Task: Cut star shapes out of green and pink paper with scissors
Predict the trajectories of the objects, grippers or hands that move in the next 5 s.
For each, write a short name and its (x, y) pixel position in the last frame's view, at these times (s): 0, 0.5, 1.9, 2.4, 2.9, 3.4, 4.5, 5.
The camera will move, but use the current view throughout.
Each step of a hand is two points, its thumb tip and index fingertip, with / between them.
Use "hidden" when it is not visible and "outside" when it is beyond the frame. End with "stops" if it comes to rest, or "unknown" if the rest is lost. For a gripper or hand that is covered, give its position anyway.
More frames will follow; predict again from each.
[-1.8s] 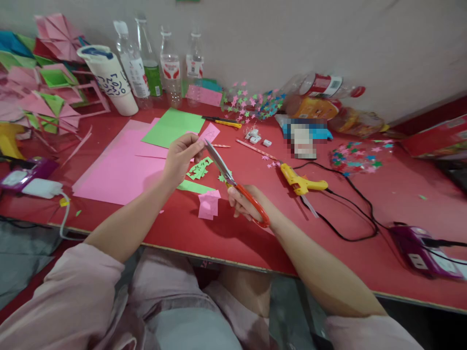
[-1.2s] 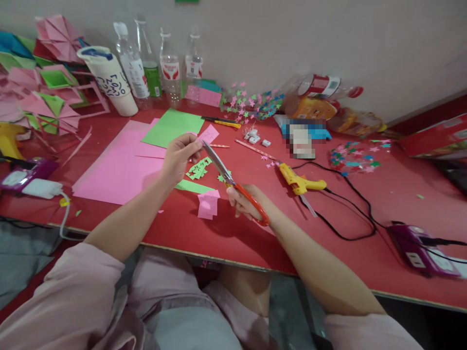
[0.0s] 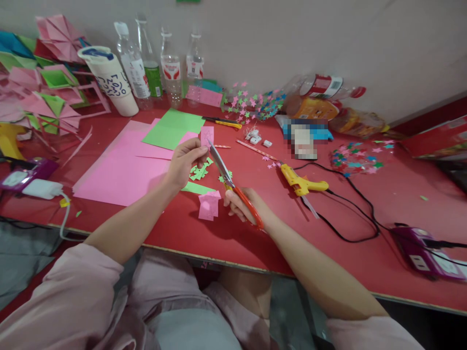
left hand: (207, 148)/(202, 156) (207, 149)/(202, 157) (200, 146)/(193, 152) (204, 144)/(199, 150) (201, 144)/(195, 152) (201, 146)/(196, 151) stops

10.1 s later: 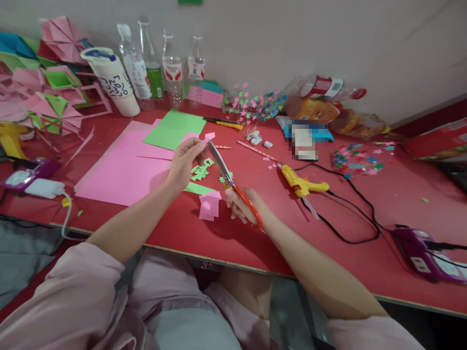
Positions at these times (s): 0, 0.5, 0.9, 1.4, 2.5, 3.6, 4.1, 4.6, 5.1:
red-handled scissors: (233, 185) (233, 185) (233, 185) (233, 185) (234, 185) (233, 185) (232, 186) (237, 183) (248, 172)
small pink paper strip: (209, 138) (206, 138) (207, 139) (208, 139) (207, 142) (206, 141) (210, 147) (210, 148) (232, 179)
left hand: (204, 143)/(203, 151) (202, 143)/(200, 149) (201, 146)/(200, 150) (201, 145)/(201, 150) (202, 148)/(199, 153) (205, 148)/(203, 156) (206, 149)/(204, 155) (207, 148)/(204, 153) (228, 175)/(224, 181)

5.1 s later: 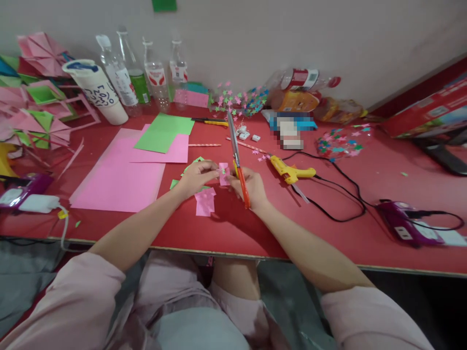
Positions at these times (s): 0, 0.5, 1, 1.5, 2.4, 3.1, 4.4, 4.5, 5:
red-handled scissors: (238, 165) (241, 166) (241, 165) (233, 172) (234, 169) (231, 176) (229, 183) stops
small pink paper strip: (224, 174) (227, 172) (229, 171) (224, 174) (212, 163) (189, 141) (200, 146) stops
left hand: (220, 171)/(217, 176) (214, 174)/(213, 176) (214, 173)/(215, 172) (221, 181)/(222, 179) (213, 167)/(208, 173) (194, 143)/(194, 150) (201, 148)/(201, 158) stops
right hand: (225, 174)/(231, 179) (230, 175)/(233, 178) (231, 174)/(235, 178) (227, 178)/(232, 182) (224, 175)/(232, 181) (221, 185)/(236, 188) (220, 188)/(230, 200) stops

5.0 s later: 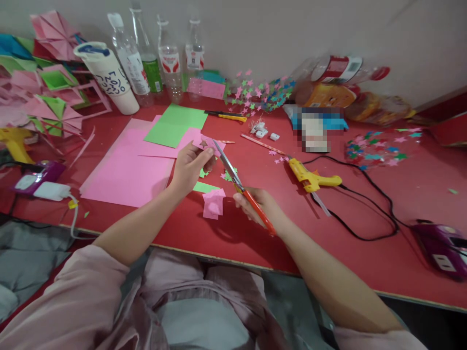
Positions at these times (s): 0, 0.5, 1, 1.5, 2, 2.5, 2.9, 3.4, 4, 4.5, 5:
small pink paper strip: (211, 145) (210, 146) (209, 146) (210, 147) (212, 146) (213, 146) (212, 146) (204, 141) (210, 131) stops
left hand: (215, 146)/(213, 157) (215, 146)/(213, 156) (211, 149)/(210, 154) (213, 149)/(214, 155) (218, 149)/(216, 158) (218, 150)/(216, 159) (217, 150)/(216, 159) (207, 145)/(201, 155) stops

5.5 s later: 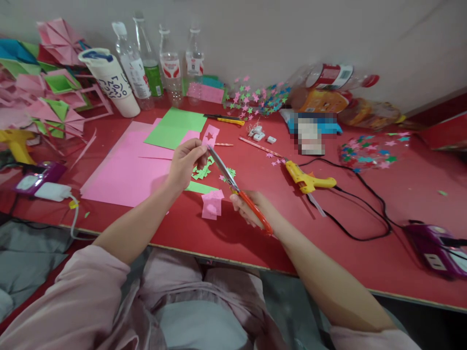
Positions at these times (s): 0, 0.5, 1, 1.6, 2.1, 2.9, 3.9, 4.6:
small pink paper strip: (210, 137) (209, 137) (207, 140) (209, 144) (209, 142) (212, 137) (215, 143) (215, 146)
left hand: (205, 147)/(202, 155) (204, 146)/(201, 151) (209, 150)/(204, 155) (212, 151)/(208, 158) (214, 151)/(210, 157) (205, 146)/(202, 151) stops

